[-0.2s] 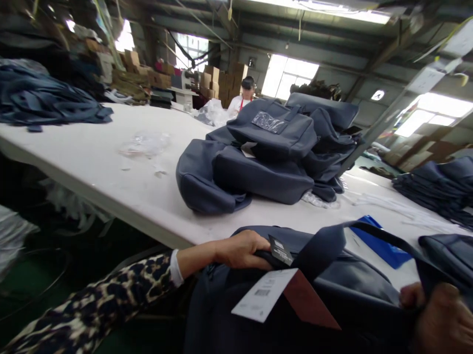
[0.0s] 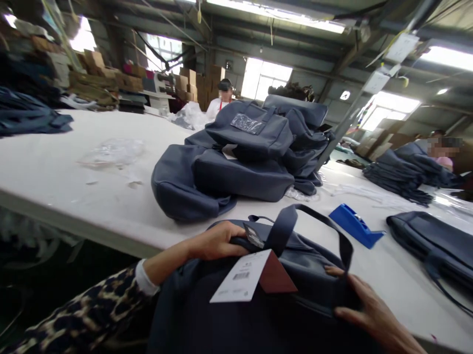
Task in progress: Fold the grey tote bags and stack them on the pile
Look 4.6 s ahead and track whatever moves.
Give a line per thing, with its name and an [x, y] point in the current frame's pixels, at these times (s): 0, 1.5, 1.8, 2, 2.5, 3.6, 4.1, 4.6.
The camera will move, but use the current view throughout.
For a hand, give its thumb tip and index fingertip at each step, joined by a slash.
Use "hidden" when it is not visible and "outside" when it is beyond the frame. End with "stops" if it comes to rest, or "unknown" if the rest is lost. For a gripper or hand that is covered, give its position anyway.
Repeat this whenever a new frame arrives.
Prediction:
grey tote bag with hang tags: [259, 295] [286, 280] [283, 272] [280, 271] [276, 270] [303, 256] [305, 252] [307, 250]
right hand: [335, 294]/[332, 272] [347, 230]/[356, 233] [328, 232]/[338, 236] [324, 235]/[333, 240] [319, 232]/[325, 238] [352, 292]/[346, 265] [350, 265]/[357, 265] [362, 274]/[367, 269]

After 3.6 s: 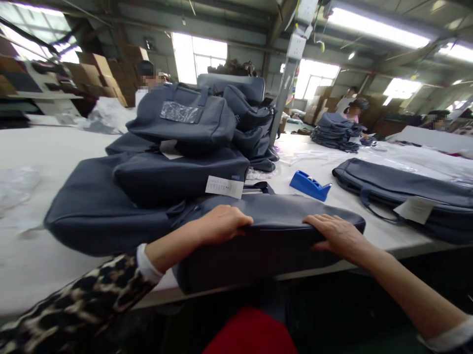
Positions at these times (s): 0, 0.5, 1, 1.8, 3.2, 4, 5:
grey tote bag with hang tags: [266, 234] [266, 231] [270, 226] [266, 224] [260, 225] [258, 228] [253, 231]
left hand: [244, 232]/[245, 230] [218, 224]/[224, 213] [219, 220]/[228, 211] [214, 244]/[227, 237] [291, 236]/[300, 231] [274, 256]/[292, 246] [316, 256]/[335, 246]
right hand: [312, 248]/[304, 227] [306, 225]/[311, 222] [318, 228]/[321, 222] [331, 234]/[329, 239] [366, 239]/[354, 233] [355, 231]/[355, 243] [344, 240]/[352, 231]

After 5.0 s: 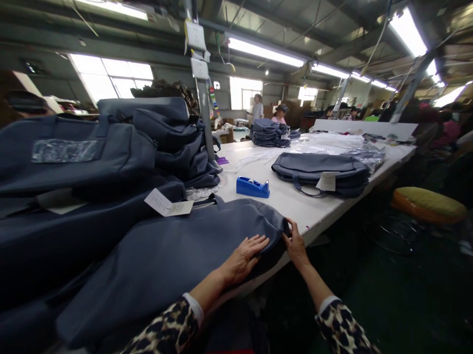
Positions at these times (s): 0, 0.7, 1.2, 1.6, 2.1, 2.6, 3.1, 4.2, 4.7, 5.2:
grey tote bag with hang tags: [188, 264] [188, 261] [182, 260] [183, 261] [185, 259] [186, 261] [194, 262] [208, 248] [199, 252] [202, 251]
left hand: [256, 259]/[270, 241] [251, 249]/[256, 239] [255, 264]/[265, 251] [252, 269]/[262, 254] [256, 270]/[268, 256] [255, 272]/[267, 256] [246, 294]/[259, 266] [175, 309]/[185, 285] [158, 317]/[117, 313] [123, 305]/[135, 297]
right hand: [277, 232]/[284, 219] [282, 227]/[284, 225] [275, 240]/[274, 230] [282, 226]/[277, 234] [278, 217]/[281, 230] [280, 242]/[279, 235] [292, 252]/[283, 242] [231, 274]/[213, 259] [186, 277]/[171, 267] [198, 298]/[170, 296]

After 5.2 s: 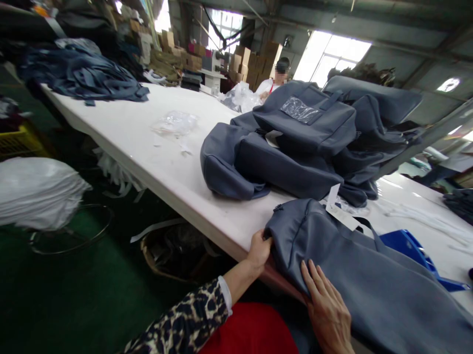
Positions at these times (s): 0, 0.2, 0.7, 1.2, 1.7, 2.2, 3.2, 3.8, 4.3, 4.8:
grey tote bag with hang tags: [362, 275] [361, 278] [372, 291] [364, 282] [373, 279] [368, 273] [369, 284] [363, 351] [362, 343] [348, 330]
left hand: [282, 233]/[281, 232] [276, 233]/[276, 234] [293, 284]/[306, 275] [287, 261]/[295, 263] [312, 270]/[348, 264] [341, 264]/[343, 263] [390, 346]/[401, 330] outside outside outside
right hand: [311, 288]/[306, 264] [298, 286]/[303, 264] [303, 285]/[299, 264] [378, 343]/[377, 312] [393, 312]/[377, 297] outside/[457, 348] outside outside outside outside

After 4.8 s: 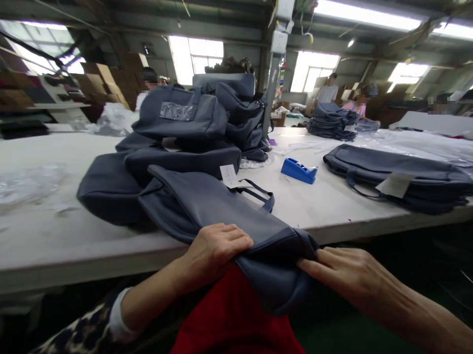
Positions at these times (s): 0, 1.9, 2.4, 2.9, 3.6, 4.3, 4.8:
grey tote bag with hang tags: [229, 226] [247, 234] [299, 232] [272, 199] [262, 200] [249, 195] [248, 194]
left hand: [251, 255]/[252, 249] [253, 272]/[269, 262] [274, 246]/[284, 246] [228, 215]/[228, 210] [229, 225]/[229, 224] [230, 220]/[234, 204] [231, 217]/[235, 213]
right hand: [321, 269]/[297, 266] [304, 242]/[295, 233] [360, 266]/[339, 257] [295, 235]/[294, 233] [223, 203]/[222, 205] [238, 179]/[235, 200] [235, 177]/[235, 198]

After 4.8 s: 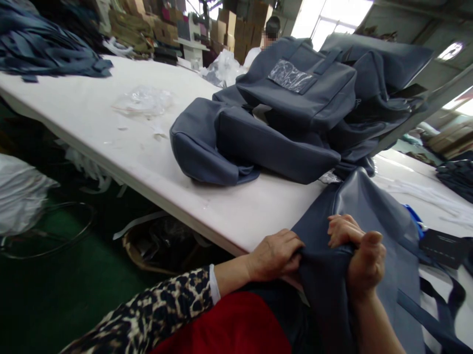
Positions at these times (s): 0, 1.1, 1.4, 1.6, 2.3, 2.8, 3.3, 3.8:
grey tote bag with hang tags: [366, 261] [354, 260] [352, 258] [350, 262] [353, 261] [351, 257] [353, 246] [354, 254]
left hand: [299, 255]/[305, 251] [298, 279]/[297, 262] [297, 272]/[297, 262] [294, 270]/[296, 263] [301, 296]/[302, 280] [326, 248]/[339, 246] [316, 243]/[327, 249] [306, 254]/[323, 257]
right hand: [379, 232]/[339, 252] [303, 226]/[300, 246] [316, 263]/[319, 245] [312, 305]/[329, 293] [306, 304]/[330, 290] [301, 295]/[298, 268] [337, 307]/[333, 279] [334, 333]/[335, 308]

